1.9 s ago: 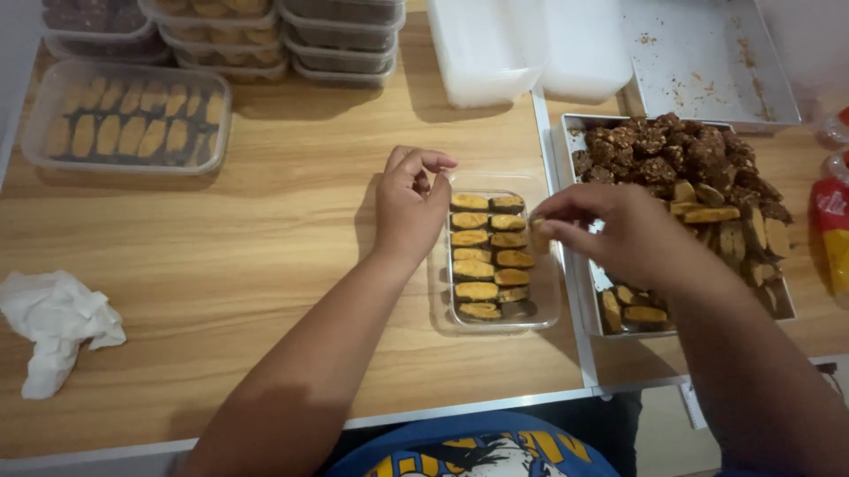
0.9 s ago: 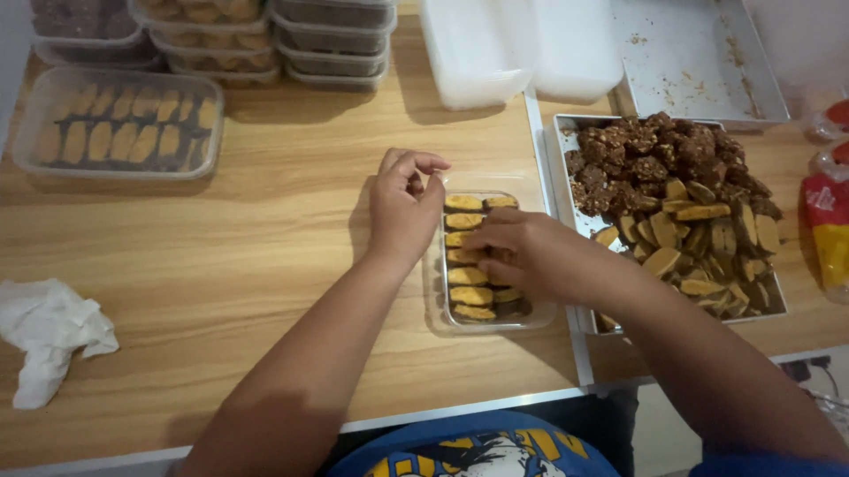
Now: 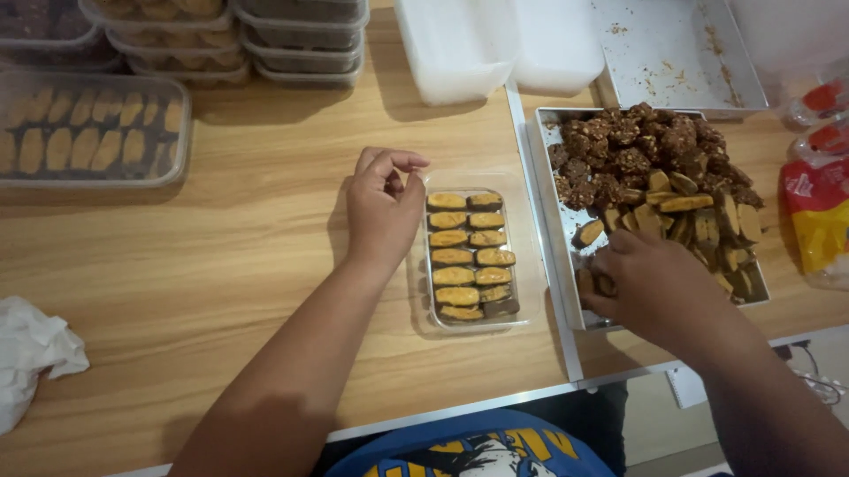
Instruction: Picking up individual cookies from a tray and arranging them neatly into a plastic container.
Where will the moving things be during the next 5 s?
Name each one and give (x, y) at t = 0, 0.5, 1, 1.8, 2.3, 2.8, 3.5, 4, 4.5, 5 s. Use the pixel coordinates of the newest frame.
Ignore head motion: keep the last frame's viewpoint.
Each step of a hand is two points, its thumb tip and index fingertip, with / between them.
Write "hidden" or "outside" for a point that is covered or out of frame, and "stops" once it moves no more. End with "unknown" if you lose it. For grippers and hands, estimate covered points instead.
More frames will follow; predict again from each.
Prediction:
oval chocolate-edged cookie: (588, 285) (601, 263) (503, 306) (497, 313) stops
oval chocolate-edged cookie: hidden hidden hidden hidden hidden (593, 270) (523, 281) (496, 291) stops
oval chocolate-edged cookie: (589, 233) (589, 233) (589, 233) (589, 233) (589, 233) (589, 233) (589, 233) (589, 233) (587, 225) (505, 259)
right hand: (582, 294)/(594, 281) (585, 276)/(583, 246) (512, 312)/(505, 289) (598, 292)/(607, 286) (581, 281)/(572, 263) (582, 278)/(579, 256) (526, 295)/(525, 280) (529, 292)/(512, 284) (588, 236)/(584, 222) (501, 275)/(497, 255)

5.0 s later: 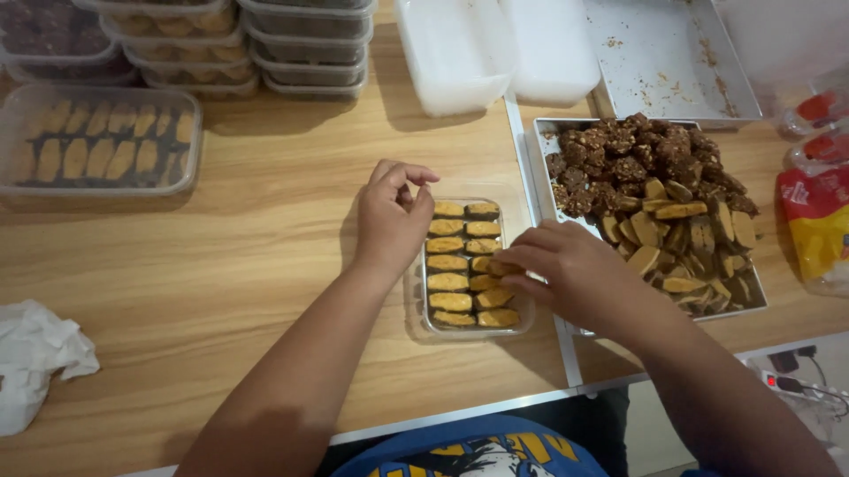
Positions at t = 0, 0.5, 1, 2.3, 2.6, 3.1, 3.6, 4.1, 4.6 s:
oval chocolate-edged cookie: (504, 265) (486, 272) (488, 272) (489, 280) stops
oval chocolate-edged cookie: hidden hidden hidden hidden hidden (522, 252) (488, 262) stops
right hand: (500, 281)/(497, 261) (496, 299)/(490, 282) (493, 305)/(493, 294) (562, 252)/(536, 228) (583, 254)/(620, 257) (522, 268)/(516, 249) (503, 271)/(491, 265) (503, 271)/(497, 263) (589, 215)/(578, 198)

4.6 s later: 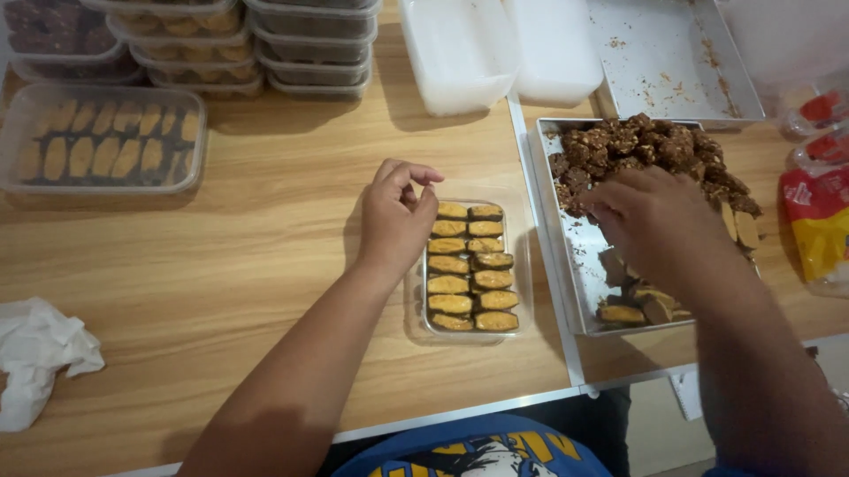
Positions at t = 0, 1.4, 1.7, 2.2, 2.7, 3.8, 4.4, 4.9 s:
oval chocolate-edged cookie: hidden hidden hidden hidden hidden (580, 231) (487, 240) (492, 243)
right hand: (593, 214)/(582, 198) (475, 253)/(458, 248) (576, 206)/(569, 207) (612, 231)/(623, 237) (612, 245)/(616, 236) (582, 245)/(581, 234) (491, 249)/(492, 235) (580, 215)/(570, 217)

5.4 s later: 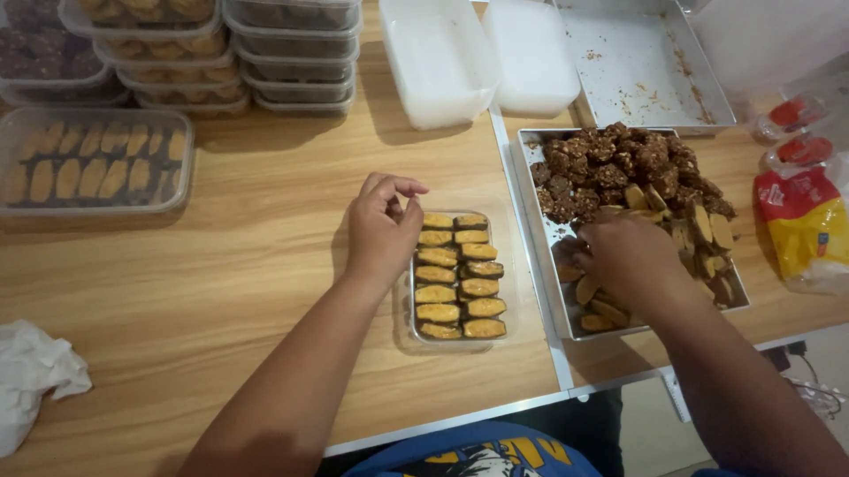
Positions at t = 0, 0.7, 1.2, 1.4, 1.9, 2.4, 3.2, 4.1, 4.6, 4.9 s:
oval chocolate-edged cookie: hidden (564, 227) (474, 232) stops
oval chocolate-edged cookie: (586, 289) (586, 289) (586, 289) (586, 289) (575, 283) (486, 215) (478, 218) stops
left hand: (414, 206)/(424, 196) (416, 207)/(423, 197) (416, 208)/(426, 196) (416, 206)/(424, 196) (411, 201)/(426, 195) (415, 208)/(425, 195) (410, 205)/(426, 194) (389, 189)/(419, 185) stops
right hand: (581, 256)/(592, 252) (572, 241)/(567, 228) (480, 239)/(479, 230) (526, 237)/(524, 230) (573, 273)/(569, 276) (493, 231)/(494, 210) (595, 293)/(567, 278) (476, 248)/(463, 241) (602, 309)/(611, 312) (605, 312)/(602, 308)

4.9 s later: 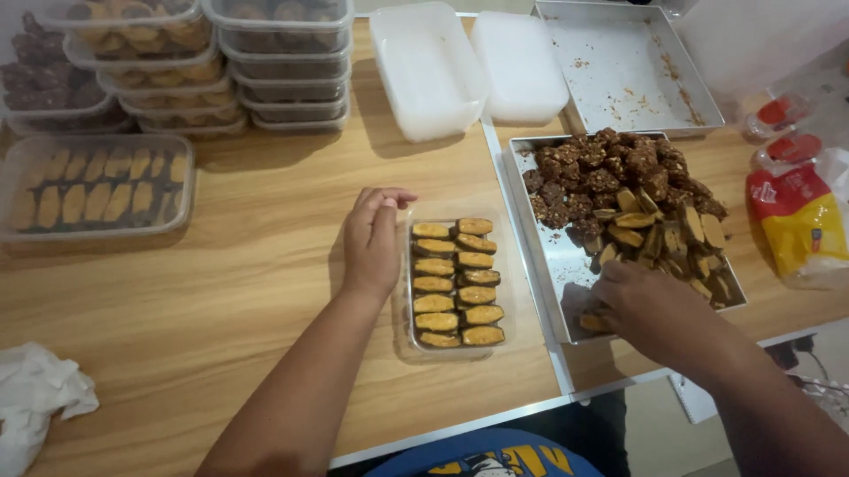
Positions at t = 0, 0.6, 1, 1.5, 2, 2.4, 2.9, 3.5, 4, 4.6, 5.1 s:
oval chocolate-edged cookie: hidden (589, 289) (453, 226) (425, 232) stops
left hand: (387, 201)/(414, 200) (388, 203)/(415, 202) (392, 205)/(414, 200) (393, 204)/(414, 199) (391, 204)/(414, 199) (391, 204)/(414, 198) (392, 204)/(413, 197) (400, 208)/(415, 200) (400, 208)/(416, 202) (405, 213)/(416, 203) (405, 213)/(414, 202)
right hand: (602, 315)/(600, 312) (594, 299)/(585, 294) (455, 238)/(450, 224) (443, 243)/(444, 234) (447, 251)/(444, 244) (445, 236)/(439, 225) (451, 241)/(445, 229) (456, 235)/(450, 228) (571, 227)/(603, 259) (476, 225)/(483, 220) (481, 236)/(477, 231)

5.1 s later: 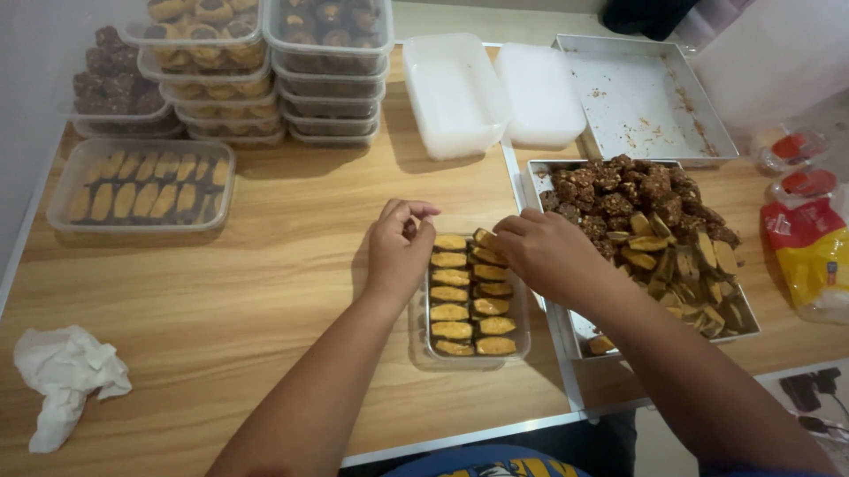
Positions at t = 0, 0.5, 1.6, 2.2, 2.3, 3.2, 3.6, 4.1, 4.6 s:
clear plastic lid: (540, 93) (540, 93) (540, 93) (533, 88) (535, 87) (474, 283) (473, 286) (474, 289) (484, 288)
left hand: (429, 225)/(437, 215) (433, 230)/(441, 218) (417, 216)/(430, 205) (423, 223)/(432, 207) (425, 223)/(434, 208) (433, 215)/(440, 202) (434, 224)/(451, 212) (434, 218)/(437, 185) (559, 323)/(539, 237)
right hand: (499, 250)/(495, 245) (503, 244)/(485, 241) (574, 174)/(583, 178) (544, 129)/(547, 124) (546, 126)/(551, 121) (483, 364)/(471, 351) (482, 376)/(465, 356) (661, 324)/(664, 311) outside/(834, 335)

